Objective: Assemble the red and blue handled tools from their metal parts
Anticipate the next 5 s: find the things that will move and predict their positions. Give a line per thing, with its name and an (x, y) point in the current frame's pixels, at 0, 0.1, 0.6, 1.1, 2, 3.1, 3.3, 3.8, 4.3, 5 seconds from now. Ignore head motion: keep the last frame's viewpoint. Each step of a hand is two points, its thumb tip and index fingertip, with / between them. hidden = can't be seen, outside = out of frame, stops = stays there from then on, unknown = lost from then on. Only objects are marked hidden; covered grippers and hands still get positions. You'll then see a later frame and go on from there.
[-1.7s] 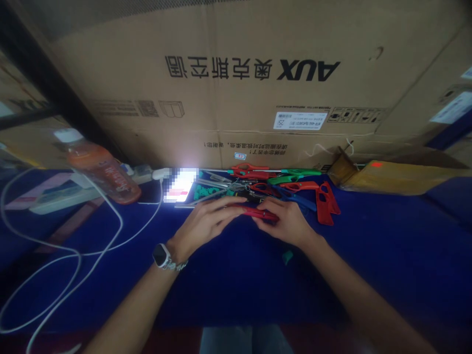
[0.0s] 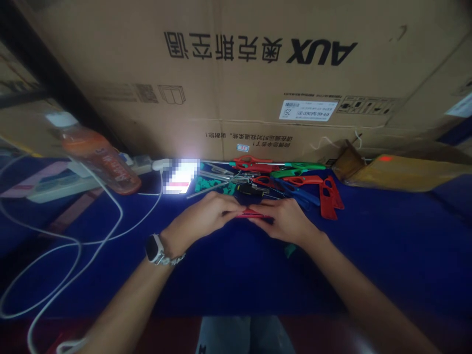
red-handled tool with metal tube: (246, 213) (248, 213) (245, 209) (241, 210) (248, 196) (245, 199) (248, 203) (252, 213) stops
left hand: (241, 215)/(248, 217) (239, 215)/(251, 216) (241, 214)/(247, 205) (239, 213)/(242, 212) (234, 201)/(238, 196) (235, 203)/(236, 198) (239, 206)/(240, 201) (249, 211)/(249, 211) (246, 211)/(246, 211) (248, 220)/(248, 209)
right hand: (251, 218)/(246, 210) (252, 217)/(247, 210) (253, 214)/(250, 213) (250, 215)/(251, 212) (268, 202)/(265, 191) (267, 207)/(265, 201) (271, 210)/(268, 199) (268, 218)/(266, 205) (265, 220)/(260, 207) (263, 221)/(260, 210)

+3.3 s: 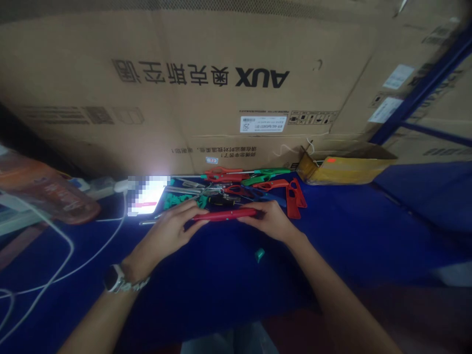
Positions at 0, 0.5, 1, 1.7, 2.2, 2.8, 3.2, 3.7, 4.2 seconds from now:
red-handled tool with metal tube: (217, 215) (222, 225) (221, 225) (222, 225) (222, 228) (222, 229) (221, 229) (222, 227) (220, 224)
left hand: (207, 221)/(209, 215) (218, 224)/(220, 223) (216, 223)/(218, 224) (220, 233)/(219, 222) (213, 227)/(218, 224) (213, 228)/(218, 225) (211, 231)/(217, 226) (217, 227)/(219, 226) (218, 228)/(222, 223)
right hand: (239, 219)/(237, 209) (238, 228)/(235, 215) (236, 229)/(231, 218) (235, 231)/(231, 221) (232, 236)/(229, 222) (230, 238)/(228, 223) (231, 237)/(229, 223) (233, 231)/(229, 223) (233, 229)/(231, 221)

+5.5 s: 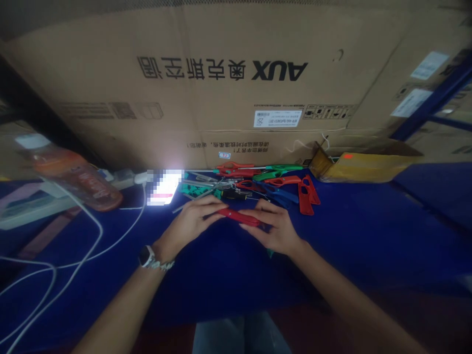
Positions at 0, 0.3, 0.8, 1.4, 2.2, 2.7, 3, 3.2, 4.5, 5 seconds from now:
red-handled tool with metal tube: (235, 215) (237, 216) (230, 202) (228, 193) (222, 203) (217, 210) (214, 207) (217, 210) (212, 211) (222, 211)
left hand: (224, 216)/(232, 208) (223, 216)/(232, 207) (220, 202)/(221, 186) (223, 165)/(230, 171) (197, 168)/(208, 187) (192, 165)/(198, 189) (188, 170)/(199, 191) (186, 168)/(202, 190) (179, 165)/(196, 192) (202, 170)/(214, 196)
right hand: (242, 227)/(236, 213) (243, 225)/(240, 211) (247, 215)/(249, 221) (245, 212)/(245, 219) (249, 229)/(255, 227) (235, 214)/(244, 215) (223, 224)/(237, 230) (222, 225)/(236, 231) (219, 234)/(235, 234) (222, 223)/(232, 223)

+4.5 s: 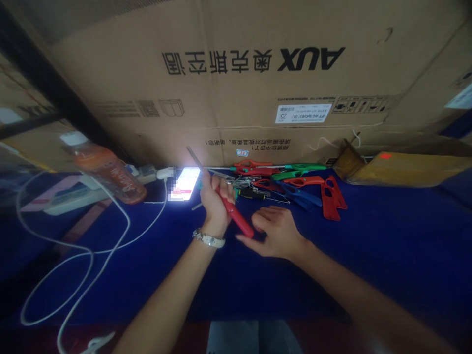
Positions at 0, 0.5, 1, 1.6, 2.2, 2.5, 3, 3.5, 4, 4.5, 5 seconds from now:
red-handled tool with metal tube: (232, 210) (243, 212) (248, 202) (244, 204) (248, 210) (251, 215) (250, 212) (248, 211) (243, 205) (242, 211) (234, 205)
left hand: (201, 163)/(217, 190) (224, 169)/(235, 196) (239, 170)/(254, 189) (254, 182)/(254, 196) (263, 193)/(259, 207) (266, 195)/(261, 209) (268, 196)/(262, 209) (257, 187)/(256, 202) (245, 174)/(250, 187) (241, 173)/(240, 192) (235, 169)/(232, 183)
right hand: (239, 234)/(255, 235) (242, 223)/(252, 224) (248, 214)/(256, 229) (259, 205)/(259, 209) (257, 175)/(256, 184) (255, 171)/(254, 172) (254, 175)/(259, 182) (250, 178)/(250, 180) (241, 198)/(243, 211) (242, 202)/(246, 220) (232, 214)/(237, 228)

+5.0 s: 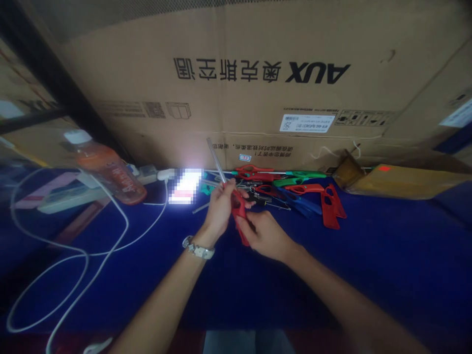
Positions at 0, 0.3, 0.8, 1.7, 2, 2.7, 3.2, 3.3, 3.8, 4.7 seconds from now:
red-handled tool with metal tube: (238, 209) (236, 217) (230, 215) (233, 224) (234, 222) (231, 213) (234, 215) (235, 217) (249, 221) (260, 220)
black and yellow screwdriver: hidden hidden (256, 200) (265, 175) (267, 179) (250, 209) (254, 208) (255, 208) (257, 211) (350, 209)
left hand: (240, 174)/(237, 188) (233, 170)/(230, 190) (223, 171)/(218, 191) (224, 184)/(220, 203) (222, 187)/(221, 204) (199, 186)/(218, 192) (218, 205)/(223, 224) (215, 211)/(212, 234) (247, 228)/(254, 219) (267, 228)/(267, 208)
right hand: (235, 219)/(240, 234) (236, 213)/(233, 238) (270, 204)/(266, 201) (262, 184)/(267, 179) (259, 185)/(266, 184) (239, 218)/(248, 223) (247, 222)/(259, 224) (247, 224)/(259, 225) (253, 223)/(262, 219) (336, 204)/(327, 211)

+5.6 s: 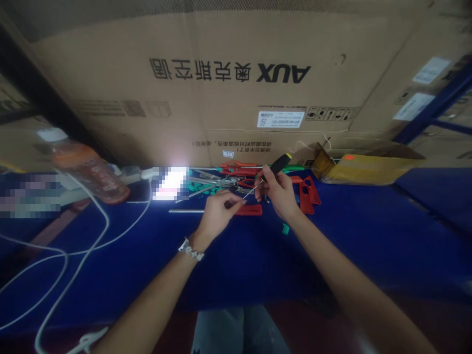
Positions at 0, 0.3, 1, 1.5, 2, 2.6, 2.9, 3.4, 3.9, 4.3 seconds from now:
black and yellow screwdriver: (274, 169) (267, 167) (272, 169) (276, 173) (263, 175) (257, 177) (259, 178) (258, 177) (260, 177) (251, 175)
left hand: (245, 201)/(245, 205) (243, 200)/(242, 206) (246, 201)/(245, 205) (255, 212)/(258, 207) (248, 212)/(251, 206) (248, 212)/(251, 207) (248, 212)/(251, 207) (249, 213)/(253, 209) (248, 213)/(251, 208) (246, 211)/(250, 206)
right hand: (265, 164)/(259, 176) (255, 166)/(254, 179) (259, 169)/(259, 180) (264, 172)/(266, 183) (249, 178)/(253, 188) (246, 181)/(251, 187) (247, 182)/(252, 191) (247, 180)/(250, 188) (245, 185)/(250, 188) (242, 191)/(251, 192)

